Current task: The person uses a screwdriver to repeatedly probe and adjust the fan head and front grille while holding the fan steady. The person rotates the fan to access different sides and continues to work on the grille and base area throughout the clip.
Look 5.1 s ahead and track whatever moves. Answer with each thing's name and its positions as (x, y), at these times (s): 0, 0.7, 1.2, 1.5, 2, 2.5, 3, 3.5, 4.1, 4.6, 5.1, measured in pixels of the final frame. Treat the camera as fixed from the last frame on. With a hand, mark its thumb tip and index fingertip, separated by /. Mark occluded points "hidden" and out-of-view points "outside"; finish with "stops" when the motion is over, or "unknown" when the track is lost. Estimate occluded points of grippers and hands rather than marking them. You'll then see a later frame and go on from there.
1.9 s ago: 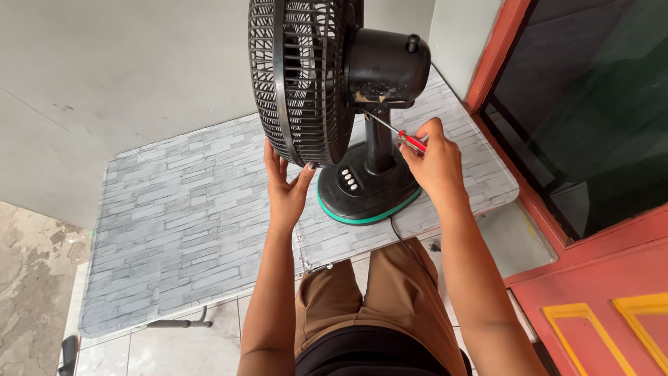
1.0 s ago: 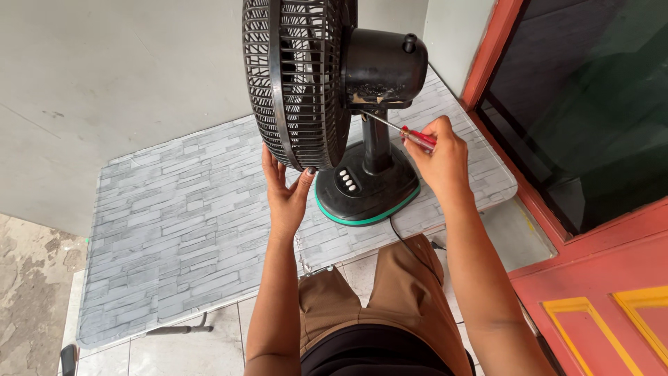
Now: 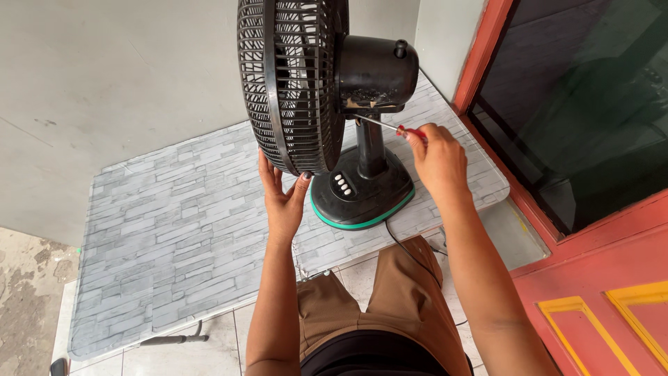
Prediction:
red-handled screwdriver: (399, 129) (396, 132) (413, 151) (406, 148) (405, 147) (411, 143) (412, 140) (410, 150) (401, 143) (414, 146) (404, 148)
right hand: (406, 135)/(421, 135) (402, 140)/(418, 139) (417, 162)/(426, 160) (410, 156)/(419, 153) (409, 158)/(420, 155) (414, 152)/(424, 153) (416, 145)/(420, 146) (413, 160)/(420, 157) (402, 155)/(410, 151) (413, 156)/(424, 153) (404, 159)/(416, 154)

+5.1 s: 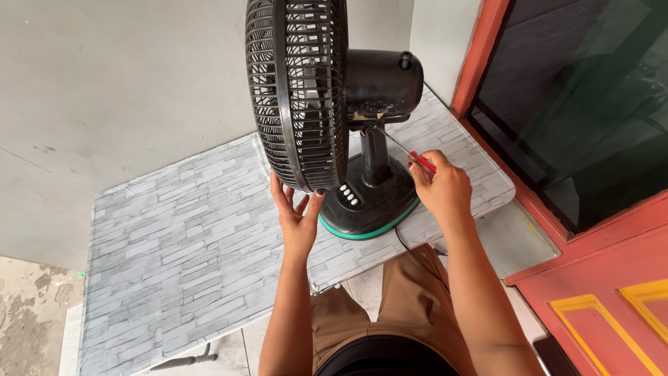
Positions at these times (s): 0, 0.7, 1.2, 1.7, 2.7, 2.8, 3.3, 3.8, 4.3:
right hand: (412, 167)/(423, 161) (407, 169)/(419, 166) (414, 170)/(427, 165) (412, 170)/(420, 169) (408, 175)/(432, 165) (411, 178)/(432, 168) (417, 174)/(424, 178) (420, 170)/(433, 166) (414, 174)/(423, 171)

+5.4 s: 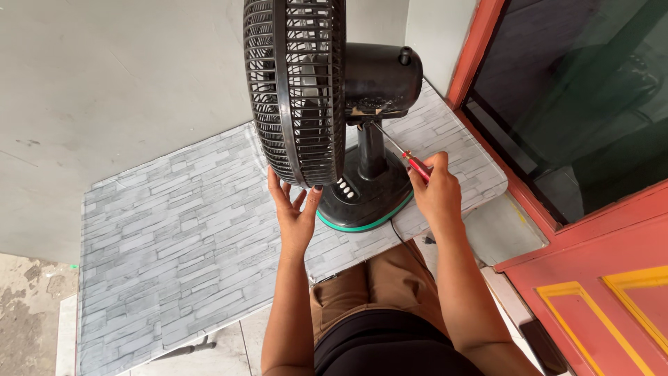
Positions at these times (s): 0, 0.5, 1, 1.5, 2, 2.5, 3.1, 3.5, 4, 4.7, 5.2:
right hand: (409, 169)/(428, 165) (409, 164)/(420, 170) (410, 166)/(424, 161) (412, 168)/(422, 165) (408, 164)/(413, 166) (409, 165)/(422, 162) (409, 164)/(416, 166) (405, 166)/(424, 158) (408, 165)/(421, 162) (398, 165)/(411, 167) (396, 163)/(409, 164)

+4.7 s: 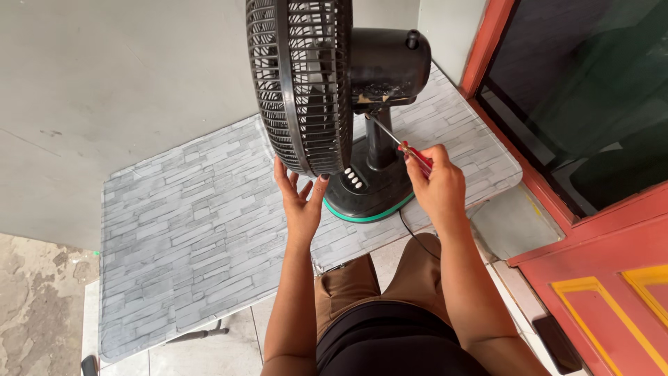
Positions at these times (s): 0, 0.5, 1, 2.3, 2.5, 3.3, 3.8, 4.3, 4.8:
red-handled screwdriver: (402, 146) (401, 144) (399, 145) (398, 147) (396, 150) (447, 133) (476, 0) (431, 6) outside
right hand: (407, 157)/(421, 159) (405, 154)/(419, 156) (405, 156)/(418, 157) (402, 162)/(420, 158) (401, 161)/(413, 169) (447, 147)/(470, 149) (437, 42)/(458, 25) (415, 45)/(427, 18) (420, 33)/(437, 32)

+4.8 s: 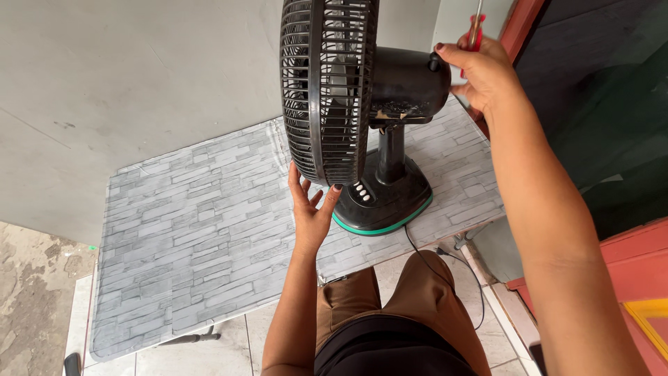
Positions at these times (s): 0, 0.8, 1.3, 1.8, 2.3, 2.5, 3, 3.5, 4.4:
red-handled screwdriver: (477, 21) (491, 25) (465, 31) (475, 28) (486, 21) (482, 20) (464, 27) (485, 24) (485, 25)
right hand: (444, 50)/(460, 51) (449, 48)/(472, 57) (433, 65)/(460, 65) (444, 65)/(466, 63) (446, 61)/(466, 56) (446, 60)/(465, 55) (433, 59)/(450, 42) (442, 47)/(466, 58) (445, 56)/(468, 60)

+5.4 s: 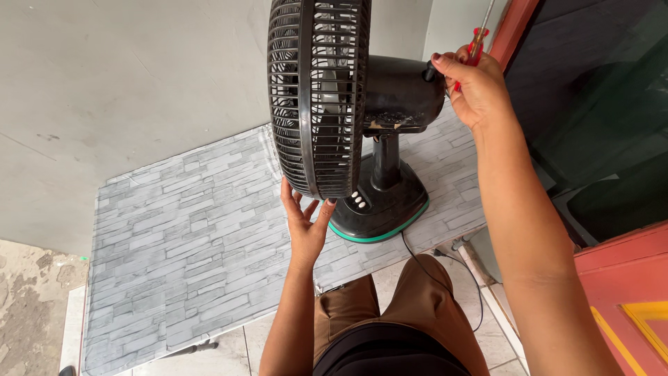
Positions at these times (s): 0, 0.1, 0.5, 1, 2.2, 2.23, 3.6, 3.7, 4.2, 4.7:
red-handled screwdriver: (480, 33) (480, 34) (482, 39) (455, 136) (399, 174) (401, 173) (398, 172) (397, 171) (424, 166) (393, 149)
left hand: (334, 202)/(287, 175) (333, 201)/(287, 174) (333, 200)/(286, 174) (333, 200)/(286, 172) (330, 199)/(282, 173) (330, 199)/(282, 173) (331, 199)/(282, 173) (330, 199)/(282, 173) (256, 151)/(271, 129) (286, 137)/(304, 117)
right hand: (437, 58)/(463, 65) (438, 61)/(464, 65) (446, 48)/(455, 62) (437, 148)/(431, 159) (402, 186)/(403, 181) (403, 185)/(404, 179) (400, 183)/(400, 177) (398, 184)/(401, 180) (398, 187)/(408, 178) (355, 196)/(384, 158)

